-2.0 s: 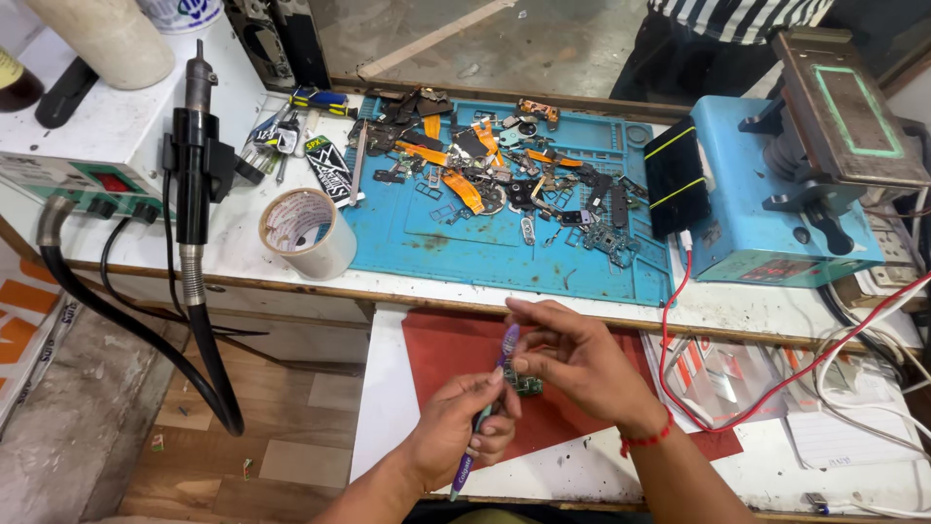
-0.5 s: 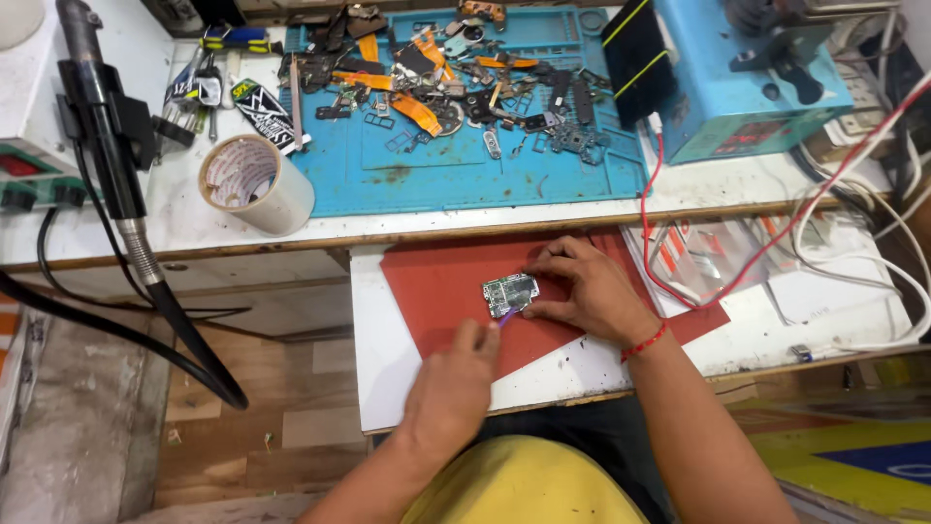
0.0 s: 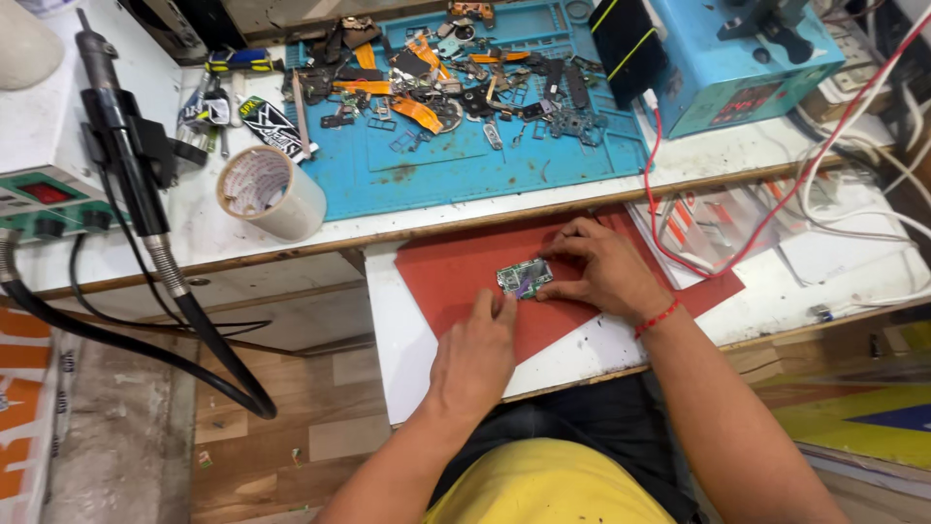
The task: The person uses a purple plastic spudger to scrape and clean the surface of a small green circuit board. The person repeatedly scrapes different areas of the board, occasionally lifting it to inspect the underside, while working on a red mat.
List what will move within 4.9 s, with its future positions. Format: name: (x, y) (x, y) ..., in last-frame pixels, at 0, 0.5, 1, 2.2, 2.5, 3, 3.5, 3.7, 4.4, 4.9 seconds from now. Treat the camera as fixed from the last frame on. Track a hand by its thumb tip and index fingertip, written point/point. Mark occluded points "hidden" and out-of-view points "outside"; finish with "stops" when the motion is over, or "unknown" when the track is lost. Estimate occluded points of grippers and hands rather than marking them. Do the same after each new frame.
purple toothbrush-like cleaning tool: (499, 310) (515, 315) (518, 334) (481, 318) (456, 299) (462, 309) (485, 333) (484, 325) (474, 324) (484, 319)
small green circuit board: (525, 278) (523, 283) (530, 281) (508, 277) (510, 286) (508, 282) (509, 283) (512, 282) (507, 286) (502, 285)
left hand: (497, 325)/(507, 293) (507, 350)/(511, 312) (516, 362)/(513, 322) (470, 338)/(481, 305) (456, 336)/(468, 297) (458, 346)/(469, 304) (472, 353)/(483, 317) (480, 350)/(490, 317) (473, 353)/(482, 316) (474, 346)/(482, 302)
right hand: (541, 298)/(543, 252) (536, 302)/(539, 254) (556, 299)/(538, 266) (523, 295)/(522, 255) (528, 307)/(522, 265) (527, 300)/(522, 259) stops

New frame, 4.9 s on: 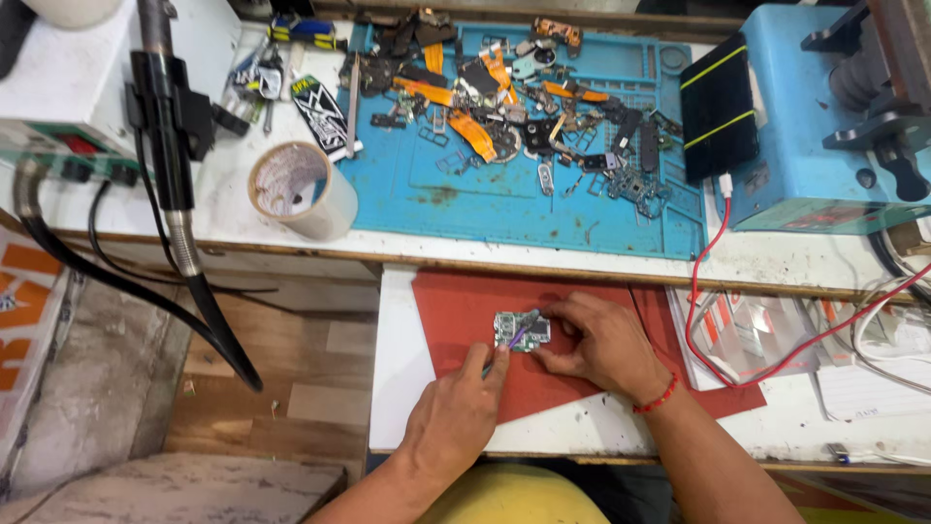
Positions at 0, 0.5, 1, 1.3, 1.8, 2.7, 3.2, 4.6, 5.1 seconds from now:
purple toothbrush-like cleaning tool: (495, 360) (495, 372) (490, 372) (470, 353) (469, 347) (460, 348) (470, 362) (484, 368) (481, 373)
left hand: (478, 384)/(497, 342) (474, 385)/(496, 351) (472, 387)/(495, 354) (465, 374)/(479, 344) (469, 371)/(484, 346) (464, 365)/(473, 351) (467, 366)/(478, 353) (476, 379)/(488, 358) (470, 382)/(485, 359)

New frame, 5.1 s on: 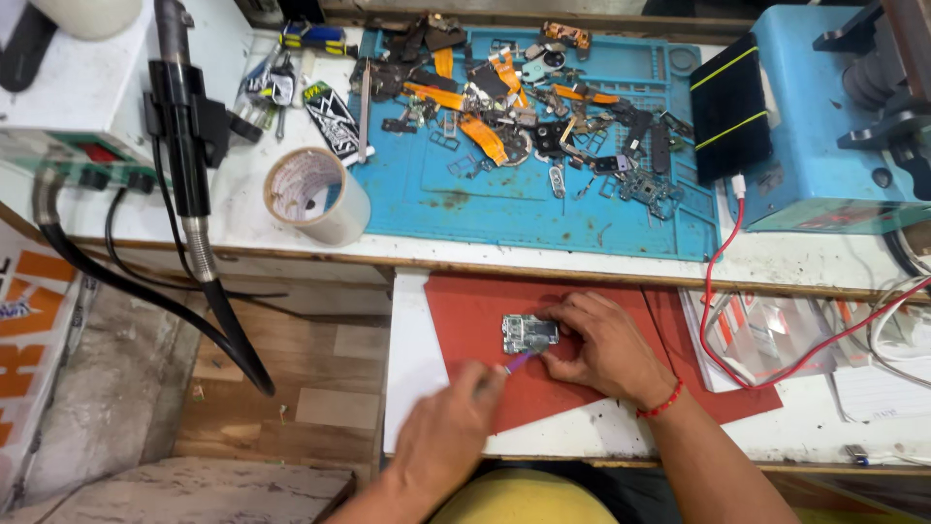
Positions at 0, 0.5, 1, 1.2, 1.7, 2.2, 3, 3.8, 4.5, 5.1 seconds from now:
purple toothbrush-like cleaning tool: (493, 378) (477, 358) (464, 352) (468, 361) (466, 357) (479, 364) (481, 372) (466, 360) (472, 356) (484, 374)
left hand: (483, 388)/(497, 365) (466, 375)/(480, 351) (464, 380)/(478, 355) (465, 381)/(479, 355) (465, 383)/(482, 355) (470, 388)/(488, 363) (468, 384)/(483, 361) (467, 386)/(480, 363) (472, 380)/(485, 356) (470, 391)/(486, 364)

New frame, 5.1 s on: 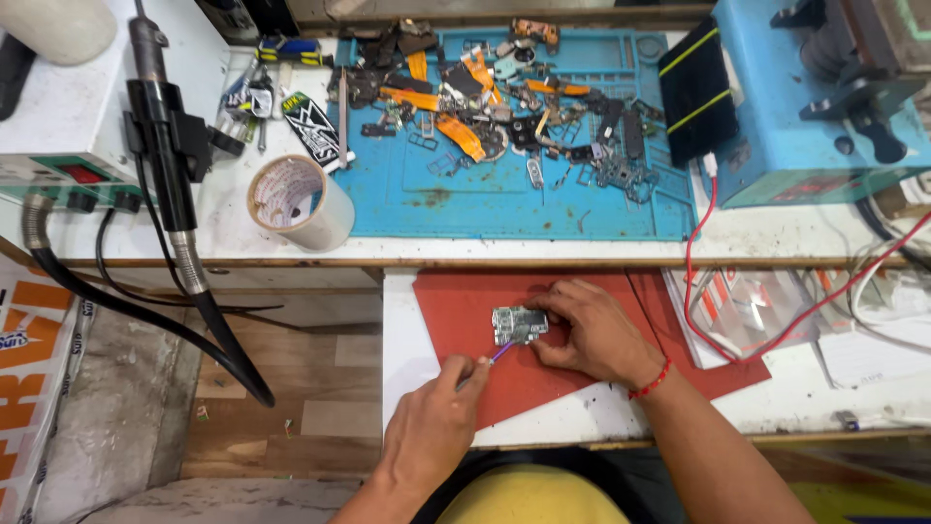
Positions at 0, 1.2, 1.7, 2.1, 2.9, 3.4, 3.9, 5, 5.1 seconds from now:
purple toothbrush-like cleaning tool: (479, 368) (480, 370) (475, 371) (461, 355) (480, 373) (477, 368) (477, 371) (467, 354) (488, 370)
left hand: (466, 386)/(480, 359) (467, 381)/(481, 354) (461, 378)/(477, 354) (460, 388)/(478, 355) (462, 385)/(480, 355) (465, 380)/(479, 357) (460, 388)/(478, 360) (468, 382)/(478, 356) (485, 376)/(480, 369)

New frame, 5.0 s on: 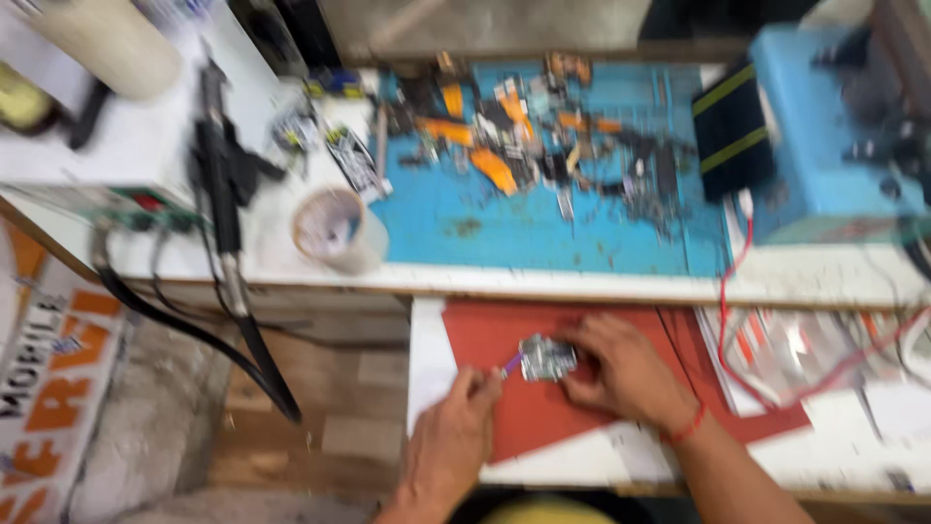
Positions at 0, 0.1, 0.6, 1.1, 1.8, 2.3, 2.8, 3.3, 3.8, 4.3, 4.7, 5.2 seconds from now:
purple toothbrush-like cleaning tool: (492, 378) (511, 396) (514, 398) (498, 406) (508, 412) (602, 381) (593, 379) (569, 403) (575, 419) (577, 395) (585, 429) (565, 415)
left hand: (491, 407)/(502, 382) (508, 402)/(503, 394) (506, 416)/(519, 394) (485, 424)/(504, 395) (495, 412)/(504, 410) (533, 392)/(516, 342) (543, 397)/(515, 358) (537, 399)/(516, 352) (537, 397)/(520, 357) (539, 396)/(517, 350) (542, 404)/(517, 338) (539, 402)/(518, 349)
right hand: (562, 384)/(556, 335) (562, 378)/(553, 331) (564, 379)/(554, 334) (558, 383)/(548, 339) (542, 423)/(538, 377) (608, 405)/(602, 357) (609, 421)/(584, 364) (602, 429)/(567, 371) (605, 440)/(566, 382) (596, 432)/(562, 374) (613, 455)/(568, 389) (595, 438)/(557, 382)

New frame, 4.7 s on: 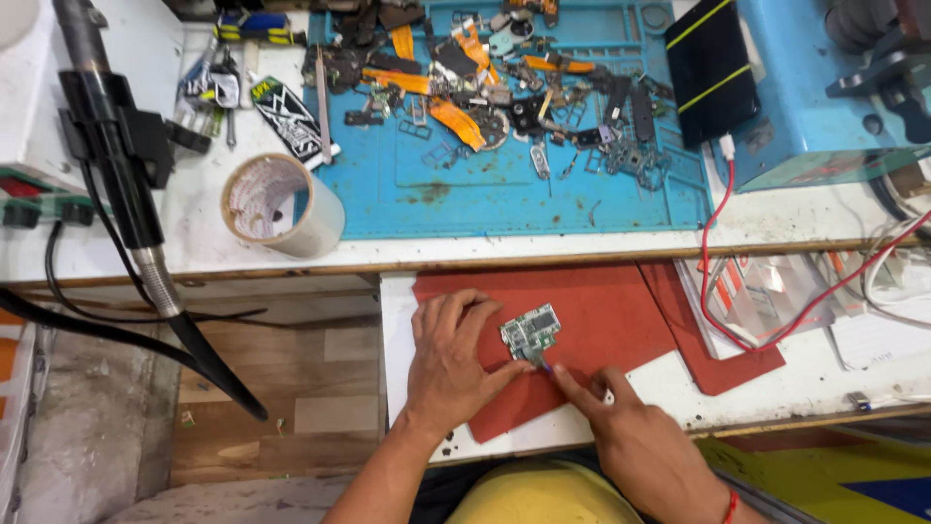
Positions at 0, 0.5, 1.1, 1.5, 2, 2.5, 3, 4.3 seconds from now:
purple toothbrush-like cleaning tool: (572, 386) (551, 375) (563, 358) (584, 331) (568, 348) (551, 363) (562, 360) (548, 369)
left hand: (528, 368)/(498, 303) (524, 366)/(499, 313) (527, 368)/(502, 327) (528, 365)/(497, 331) (527, 360)/(497, 326) (525, 359)/(497, 322) (527, 364)/(502, 324) (529, 365)/(506, 321)
right hand: (601, 409)/(552, 348) (582, 394)/(541, 342) (595, 382)/(557, 325) (597, 374)/(567, 316) (591, 374)/(559, 319) (586, 380)/(540, 330) (592, 386)/(548, 333) (587, 391)/(540, 335)

